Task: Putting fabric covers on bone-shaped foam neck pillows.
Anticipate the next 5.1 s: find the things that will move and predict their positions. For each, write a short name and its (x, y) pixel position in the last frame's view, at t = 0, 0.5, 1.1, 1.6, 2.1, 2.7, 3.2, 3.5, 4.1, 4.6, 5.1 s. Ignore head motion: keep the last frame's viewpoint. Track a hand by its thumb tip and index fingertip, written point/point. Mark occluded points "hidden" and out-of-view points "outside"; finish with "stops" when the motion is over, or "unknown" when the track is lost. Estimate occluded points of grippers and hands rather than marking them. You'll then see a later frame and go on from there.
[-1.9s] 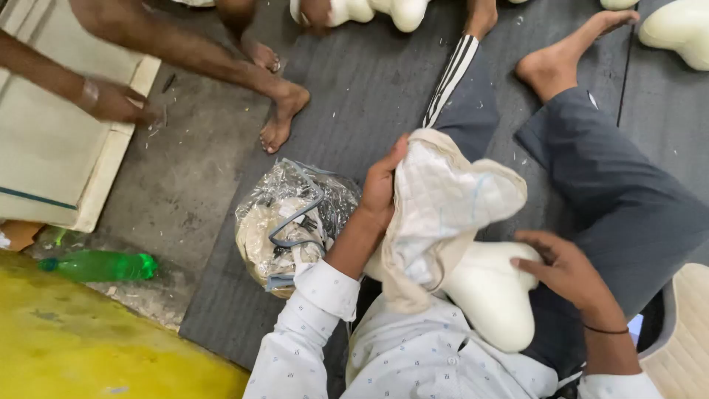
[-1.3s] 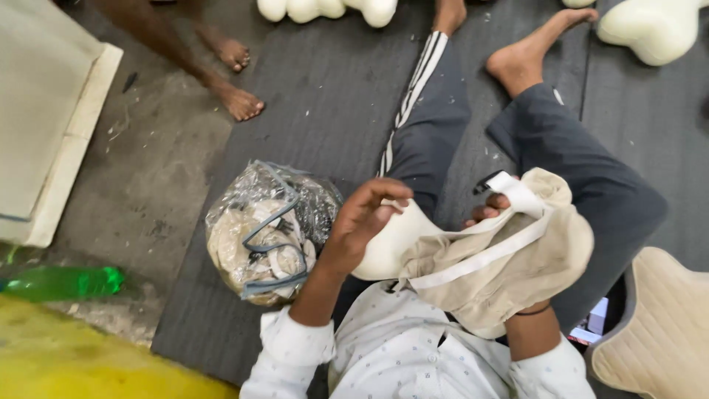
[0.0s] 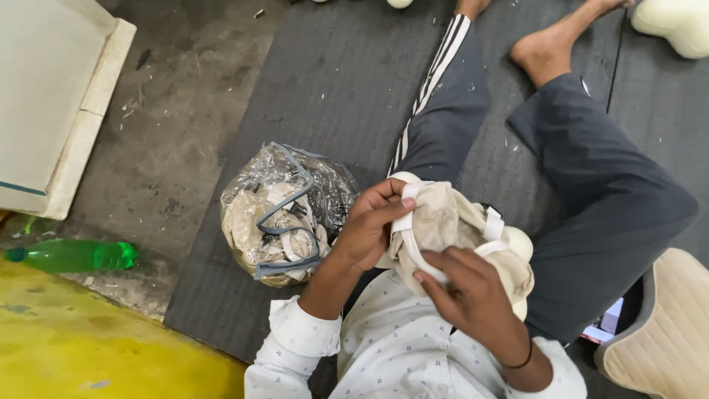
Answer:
beige pillow cover with white strap: (454, 238) (449, 224) (438, 237) (453, 243) (449, 245) (452, 254) (484, 254) (481, 258) (408, 226) (450, 267) (462, 261)
left hand: (411, 205)/(416, 199) (431, 219)/(429, 175) (423, 216)/(433, 194) (395, 222)/(429, 205) (409, 235)/(447, 206) (416, 223)/(461, 221) (453, 269)/(464, 226) (348, 244)/(396, 251) (335, 208)/(359, 186) (317, 221)/(310, 204) (302, 234)/(268, 195)
right hand: (417, 278)/(423, 257) (432, 283)/(431, 252) (452, 250)/(470, 226) (478, 231)/(485, 245) (484, 228)/(483, 247) (477, 231)/(482, 247) (546, 245)/(528, 254) (536, 248)/(521, 255) (457, 303)/(458, 277) (480, 320)/(477, 299) (472, 318)/(482, 294)

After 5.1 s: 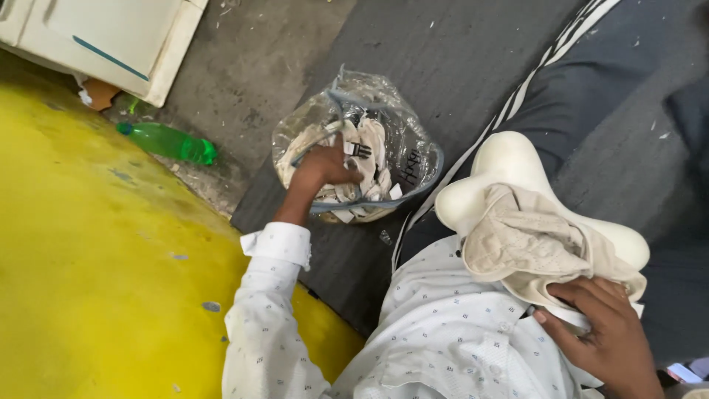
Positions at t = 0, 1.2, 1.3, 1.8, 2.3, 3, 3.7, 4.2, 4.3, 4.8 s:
beige pillow cover with white strap: (537, 253) (510, 272) (510, 272) (510, 272) (510, 272) (529, 243) (504, 218) (519, 216) (516, 212) (609, 213)
bunch of beige pillow covers: (343, 161) (430, 180) (444, 181) outside outside hidden hidden outside stops
beige pillow cover with white lining: hidden (481, 107) (478, 103) (567, 113) (567, 113) (420, 119) (426, 212) stops
left hand: (363, 181)/(334, 132) (416, 155)/(418, 123) (409, 162)/(431, 121) (412, 183)/(416, 153) (472, 133)/(462, 92) (384, 157)/(374, 135) (444, 150)/(458, 153) (462, 124)/(457, 123) (468, 112)/(462, 112) (540, 246)/(564, 222)
right hand: (531, 315)/(552, 293) (409, 221)/(463, 108) (430, 192)/(465, 118) outside outside (563, 264)/(580, 239) (552, 264)/(584, 238) (616, 240)/(563, 218) (601, 252)/(550, 218) outside/(661, 175)

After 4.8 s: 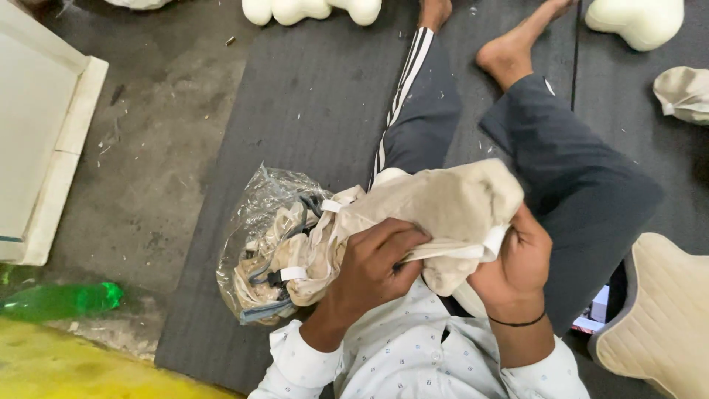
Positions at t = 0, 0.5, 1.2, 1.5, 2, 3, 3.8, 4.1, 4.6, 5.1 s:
beige pillow cover with white strap: (443, 216) (467, 206) (449, 174) (455, 208) (486, 235) (485, 239) (472, 235) (504, 246) (478, 215) (432, 210)
left hand: (421, 257)/(424, 233) (413, 214)/(407, 198) (404, 189)/(398, 182) (431, 210)/(399, 173) (415, 231)/(408, 204) (412, 232)/(397, 179) (391, 241)/(383, 182) (407, 257)/(402, 245) (393, 245)/(400, 252) (337, 211)/(368, 212)
right hand: (510, 196)/(470, 183) (442, 240)/(471, 198) (500, 268)/(481, 252) (419, 250)/(414, 234) (485, 227)/(459, 197) (482, 206)/(449, 188) (545, 218)/(513, 178) (560, 226)/(533, 179) (547, 222)/(519, 182) (467, 187)/(450, 176)

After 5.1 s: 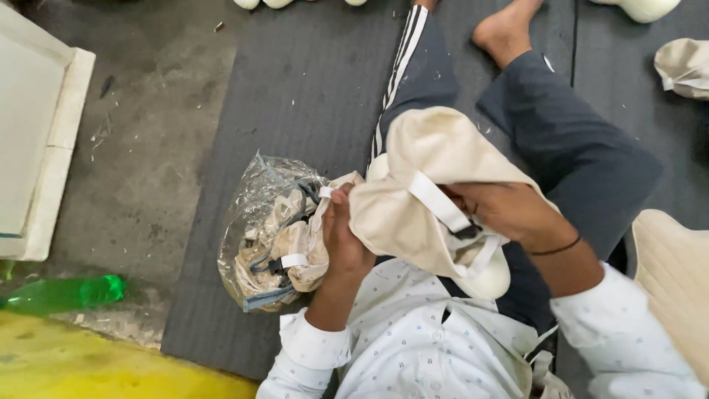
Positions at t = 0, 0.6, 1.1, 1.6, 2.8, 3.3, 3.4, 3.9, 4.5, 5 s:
bone-shaped white foam pillow: (482, 277) (482, 277) (482, 277) (482, 277) (482, 277) (438, 216) (446, 209) (465, 217) (492, 228) (430, 224)
beige pillow cover with white strap: (432, 188) (381, 215) (404, 208) (400, 213) (399, 229) (272, 274) (299, 268) (390, 242) (370, 234) (370, 234)
left hand: (332, 194)/(365, 193) (290, 218)/(303, 215) (449, 257)/(445, 224) (406, 223)/(425, 204) (378, 310)/(409, 259) (339, 313)/(366, 240) (342, 311)/(368, 239) (471, 262)/(454, 257) (412, 220)/(451, 196) (469, 286)/(431, 215)
right hand: (468, 163)/(450, 152) (464, 232)/(453, 210) (492, 240)/(481, 216) (475, 261)/(468, 225) (481, 304)/(479, 301) (431, 229)/(427, 169) (449, 222)/(441, 168) unknown

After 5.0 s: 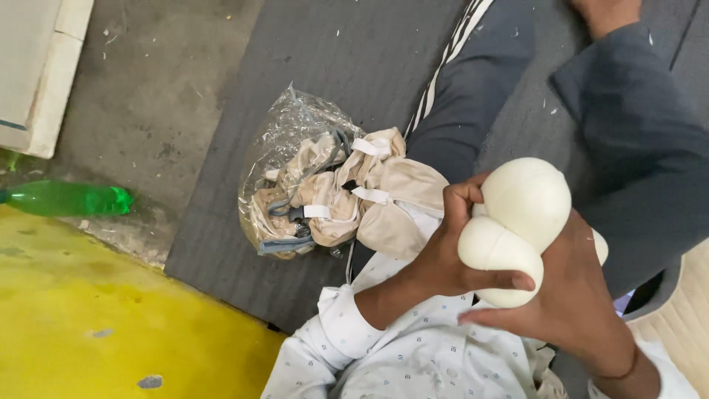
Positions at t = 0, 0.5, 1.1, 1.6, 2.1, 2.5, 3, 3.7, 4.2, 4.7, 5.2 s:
bone-shaped white foam pillow: (518, 231) (516, 231) (557, 232) (630, 232) outside outside (694, 315) outside outside outside (567, 333)
beige pillow cover with white strap: (401, 208) (408, 208) (445, 149) (501, 100) (560, 88) (552, 128) (597, 132) (553, 122) (574, 98) (595, 112) (589, 128)
left hand: (518, 290)/(483, 197) (397, 208)/(374, 217) (425, 196)/(425, 187) (452, 159)/(445, 162) (478, 170)/(485, 168) (511, 200)/(525, 207) (483, 227)/(502, 226) (519, 169)/(538, 135) (532, 220)/(558, 213) (512, 190)/(518, 182) (529, 215)/(527, 186)
right hand: (471, 321)/(508, 198) (477, 218)/(451, 191) (470, 210)/(451, 168) (524, 167)/(537, 123) (548, 179)/(575, 126) (538, 179)/(581, 116) (568, 136)/(624, 98) (499, 160)/(542, 113) (506, 158)/(528, 127) (524, 152)/(576, 108) (527, 142)/(559, 110)

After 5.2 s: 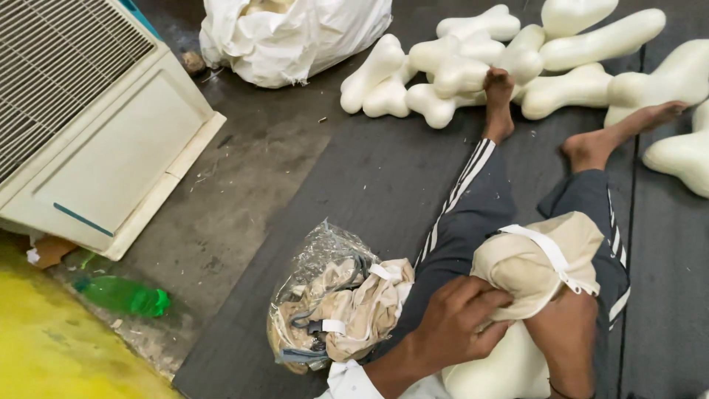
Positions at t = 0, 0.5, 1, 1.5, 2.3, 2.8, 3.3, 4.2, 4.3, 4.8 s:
bone-shaped white foam pillow: (504, 355) (489, 343) hidden hidden (532, 358) (528, 356) (513, 309) (516, 322) (514, 328) (567, 306)
beige pillow cover with white strap: (537, 264) (532, 268) (529, 309) (527, 348) (558, 272) (563, 276) (511, 251) (461, 356) (449, 372) (491, 330)
left hand: (512, 328)/(505, 302) (448, 280)/(451, 270) (456, 262)/(470, 257) (498, 276)/(500, 289) (519, 347)/(507, 313) (517, 326)/(513, 314) (487, 302)/(478, 296) (473, 263)/(485, 262) (492, 261)/(504, 284) (487, 304)/(468, 297)
right hand: (506, 275)/(525, 256) (522, 282)/(543, 260) unknown

